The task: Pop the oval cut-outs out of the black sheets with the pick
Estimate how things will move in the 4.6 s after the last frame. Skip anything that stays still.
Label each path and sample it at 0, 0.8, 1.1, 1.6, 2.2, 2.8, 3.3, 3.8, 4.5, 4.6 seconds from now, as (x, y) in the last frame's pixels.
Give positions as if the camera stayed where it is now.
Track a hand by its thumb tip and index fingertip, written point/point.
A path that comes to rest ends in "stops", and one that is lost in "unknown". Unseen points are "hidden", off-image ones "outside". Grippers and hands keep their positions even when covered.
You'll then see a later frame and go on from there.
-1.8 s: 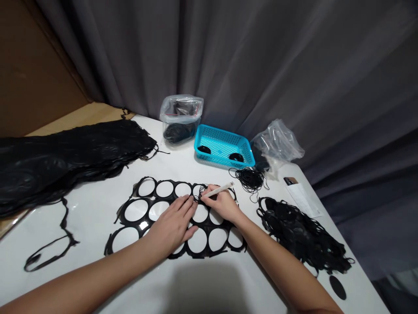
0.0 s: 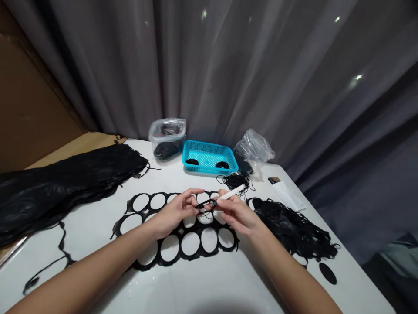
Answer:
white pick tool: (231, 193) (211, 210) (208, 220) (203, 240) (219, 215) (210, 249) (211, 287) (226, 207) (224, 229) (221, 231)
black sheet with oval holes: (179, 225) (173, 225) (174, 226) (174, 226) (175, 226) (176, 228) (176, 228) (176, 229) (172, 231) (172, 231)
bunch of thin black rings: (206, 206) (199, 212) (202, 210) (190, 220) (201, 221) (191, 247) (191, 246) (205, 223) (201, 236) (199, 241)
left hand: (200, 208)/(204, 190) (181, 242)/(191, 229) (180, 251)/(190, 233) (179, 253)/(190, 234) (180, 274)/(191, 259) (187, 290)/(193, 266) (185, 288)/(194, 265) (184, 264)/(192, 243) (193, 239)/(199, 220) (193, 241)/(199, 224)
right hand: (216, 202)/(225, 203) (196, 216)/(203, 218) (194, 228)/(197, 231) (196, 223)/(194, 227) (200, 225)/(209, 226) (196, 258)/(202, 264) (196, 262)/(192, 268) (208, 218)/(217, 217) (211, 248)/(218, 237) (210, 249)/(215, 239)

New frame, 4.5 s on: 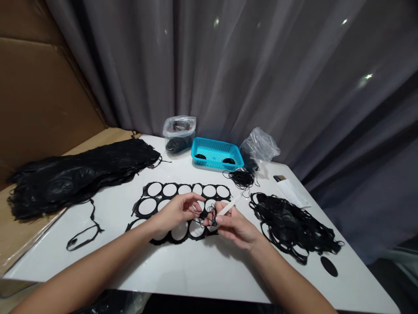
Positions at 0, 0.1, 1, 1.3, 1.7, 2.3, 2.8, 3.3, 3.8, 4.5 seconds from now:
white pick tool: (228, 208) (225, 210) (209, 211) (200, 231) (196, 245) (201, 199) (197, 211) (194, 230) (207, 176) (203, 183)
bunch of thin black rings: (207, 215) (206, 219) (195, 223) (194, 222) (189, 222) (188, 206) (185, 208) (183, 208) (192, 184) (204, 182)
left hand: (200, 217)/(205, 203) (200, 219)/(206, 206) (178, 253)/(184, 243) (176, 265)/(180, 245) (174, 264)/(181, 246) (177, 242)/(182, 225) (181, 239)/(184, 221) (180, 238)/(183, 221) (180, 212)/(183, 202) (183, 211)/(186, 199)
right hand: (216, 220)/(222, 216) (215, 221)/(219, 218) (191, 221)/(199, 224) (183, 240)/(188, 246) (180, 248)/(181, 254) (189, 207)/(194, 210) (185, 216)/(188, 220) (185, 218)/(185, 222) (193, 182)/(200, 185) (204, 175)/(208, 174)

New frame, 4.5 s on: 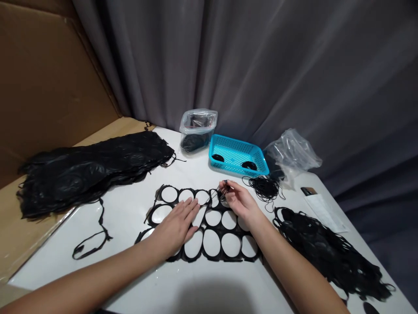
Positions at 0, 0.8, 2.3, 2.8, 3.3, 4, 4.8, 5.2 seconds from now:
white pick tool: (224, 192) (217, 200) (228, 172) (222, 158) (201, 196) (194, 209) (209, 167) (207, 155)
bunch of thin black rings: (224, 190) (212, 193) (214, 180) (209, 166) (195, 190) (192, 194) (190, 181) (190, 164)
left hand: (199, 222)/(203, 207) (194, 227)/(200, 209) (210, 220)/(214, 206) (197, 220)/(203, 206) (183, 225)/(185, 208) (182, 224)/(185, 208) (190, 217)/(194, 204) (190, 218)/(197, 201)
right hand: (225, 181)/(229, 181) (203, 204)/(207, 208) (216, 174)/(219, 173) (203, 159)/(207, 160) (187, 203)/(190, 206) (187, 209)/(185, 213) (192, 178)/(198, 178) (189, 154)/(193, 152)

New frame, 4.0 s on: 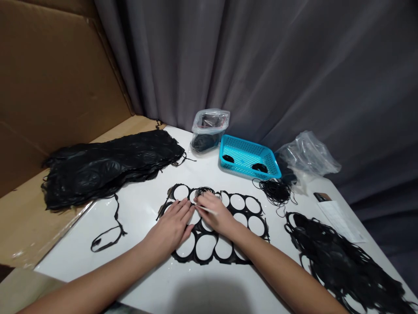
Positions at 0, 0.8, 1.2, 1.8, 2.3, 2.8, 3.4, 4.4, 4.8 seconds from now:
white pick tool: (204, 208) (221, 166) (220, 155) (194, 188) (192, 197) (190, 212) (195, 190) (228, 164) (210, 206)
bunch of thin black rings: (202, 193) (201, 180) (201, 163) (188, 185) (186, 187) (183, 190) (181, 191) (205, 177) (202, 201)
left hand: (192, 222)/(196, 207) (200, 216)/(205, 203) (200, 217)/(207, 200) (179, 221)/(181, 205) (179, 220)/(183, 204) (178, 220)/(184, 211) (178, 220)/(184, 211) (170, 209)/(174, 203) (185, 252)/(189, 231)
right hand: (197, 208)/(196, 211) (203, 177)/(209, 177) (201, 153)/(205, 151) (182, 200)/(182, 200) (181, 201)/(183, 205) (179, 207)/(181, 210) (182, 199)/(185, 202) (208, 170)/(215, 172) (192, 220)/(198, 219)

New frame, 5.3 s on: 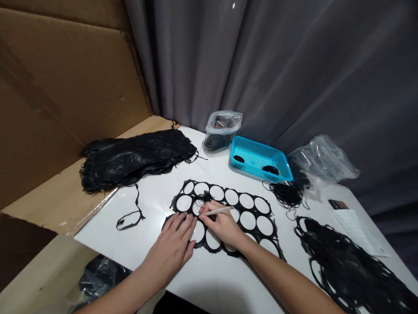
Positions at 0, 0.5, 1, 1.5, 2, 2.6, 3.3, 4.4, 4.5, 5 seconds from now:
white pick tool: (216, 211) (239, 169) (202, 192) (197, 207) (199, 207) (202, 199) (225, 210) (247, 183) (233, 187) (193, 234)
black sheet with oval holes: (221, 216) (219, 214) (222, 215) (219, 217) (219, 217) (220, 218) (224, 218) (221, 226) stops
bunch of thin black rings: (205, 199) (236, 164) (191, 190) (182, 202) (183, 201) (188, 189) (207, 217) (235, 185) (217, 195) (188, 216)
left hand: (193, 237)/(199, 220) (193, 239)/(200, 221) (184, 235)/(189, 220) (182, 236)/(189, 218) (182, 236)/(188, 218) (182, 236)/(187, 220) (186, 252)/(194, 244) (186, 266)/(196, 249) (185, 268)/(194, 250) (173, 269)/(184, 252)
right hand: (202, 214)/(205, 219) (233, 169)/(232, 174) (189, 200)/(192, 204) (185, 211)/(187, 217) (185, 212)/(188, 216) (197, 190)/(197, 196) (209, 221)/(216, 219) (228, 182)/(232, 186) (214, 191)/(220, 194) (179, 241)/(181, 248)

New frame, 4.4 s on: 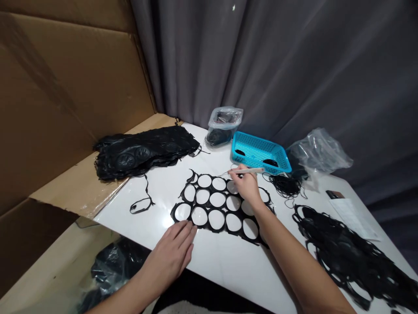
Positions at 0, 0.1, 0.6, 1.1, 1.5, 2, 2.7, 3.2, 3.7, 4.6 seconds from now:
white pick tool: (246, 171) (233, 174) (198, 215) (195, 226) (239, 175) (264, 221) (303, 204) (327, 161) (320, 163) (335, 166)
bunch of thin black rings: (235, 173) (219, 182) (193, 200) (192, 204) (230, 167) (243, 233) (273, 215) (284, 163) (279, 166) (283, 164)
left hand: (192, 242)/(201, 229) (191, 244)/(199, 229) (181, 245)/(190, 231) (180, 245)/(189, 231) (180, 242)/(188, 231) (188, 232)/(201, 219) (279, 234)/(284, 205) (282, 156)/(272, 147) (283, 165)/(272, 153) (276, 155)/(269, 132)
right hand: (229, 170)/(232, 174) (216, 178)/(222, 181) (186, 221)/(188, 227) (185, 225)/(183, 228) (225, 173)/(224, 180) (249, 231)/(254, 233) (291, 224)/(291, 220) (304, 166)/(303, 169) (301, 165)/(298, 171) (305, 173)/(306, 177)

